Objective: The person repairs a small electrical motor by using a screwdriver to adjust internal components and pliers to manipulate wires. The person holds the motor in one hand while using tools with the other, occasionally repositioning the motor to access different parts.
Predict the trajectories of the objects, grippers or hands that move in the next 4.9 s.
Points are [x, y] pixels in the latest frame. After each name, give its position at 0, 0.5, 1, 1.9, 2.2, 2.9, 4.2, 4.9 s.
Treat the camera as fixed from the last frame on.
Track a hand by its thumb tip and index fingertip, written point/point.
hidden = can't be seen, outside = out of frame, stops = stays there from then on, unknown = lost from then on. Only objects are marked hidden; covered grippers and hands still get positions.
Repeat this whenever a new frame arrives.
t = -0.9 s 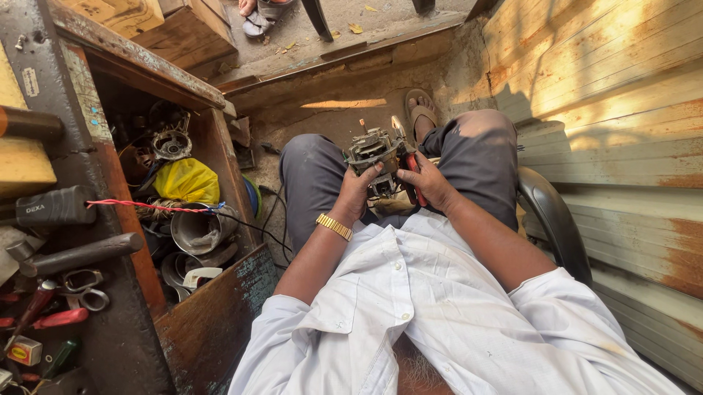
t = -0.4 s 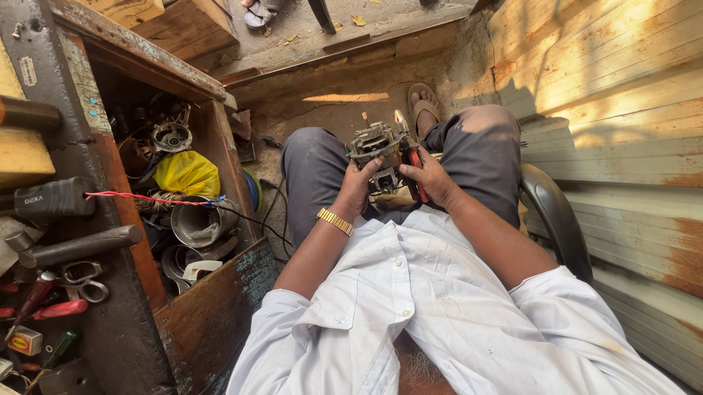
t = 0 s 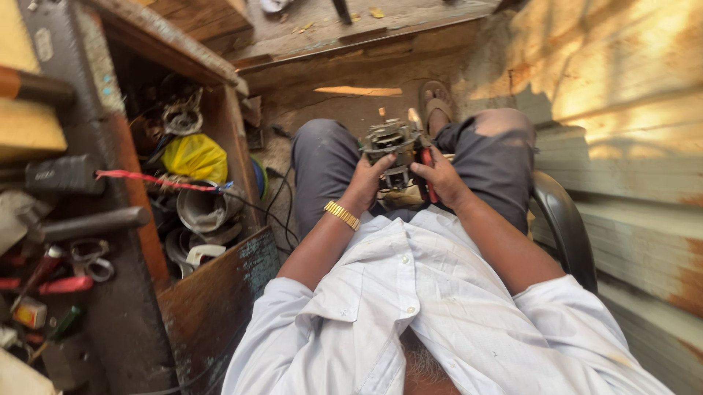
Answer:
small metal electric motor: [390, 149] [393, 146] [396, 146] [397, 147] [395, 149] [376, 140] [384, 142] [385, 139]
red-handled pliers: [425, 151] [426, 150] [427, 152] [426, 153] [427, 154] [418, 169] [428, 174] [433, 164]
left hand: [392, 155]/[391, 145] [402, 161]/[397, 142] [405, 162]/[397, 145] [395, 148]/[398, 143] [392, 151]/[395, 143] [369, 141]/[383, 135] [381, 148]/[393, 143] [386, 145]/[394, 134]
right hand: [414, 166]/[410, 146] [417, 164]/[414, 143] [418, 162]/[412, 143] [418, 162]/[412, 144] [417, 163]/[411, 144] [432, 182]/[417, 161] [437, 182]/[417, 161] [427, 181]/[423, 148]

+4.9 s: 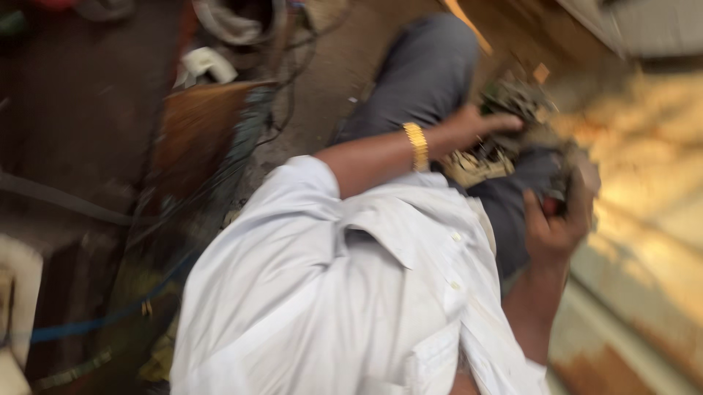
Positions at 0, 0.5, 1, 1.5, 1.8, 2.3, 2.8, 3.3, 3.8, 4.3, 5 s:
small metal electric motor: [511, 113] [500, 120] [463, 122] [398, 120] [375, 122] [379, 125] [390, 128] [439, 109] [486, 110] [478, 98] [483, 89]
red-handled pliers: [558, 187] [539, 182] [493, 187] [431, 166] [405, 158] [431, 159] [474, 176] [505, 151] [556, 178] [532, 161] [427, 138]
left hand: [517, 124]/[516, 112] [509, 138]/[507, 109] [471, 143]/[475, 125] [408, 136]/[412, 118] [384, 138]/[388, 121] [385, 135]/[389, 115] [395, 138]/[398, 120] [441, 128]/[447, 107] [483, 141]/[486, 109] [481, 119]/[482, 99] [481, 113]/[487, 94]
right hand: [528, 192]/[572, 167] [509, 202]/[542, 166] [486, 215]/[493, 176] [437, 204]/[431, 149] [411, 194]/[404, 140] [427, 189]/[424, 139] [469, 204]/[464, 152] [484, 167]/[510, 132] [534, 188]/[579, 172] [521, 172]/[542, 144] [429, 191]/[435, 124]

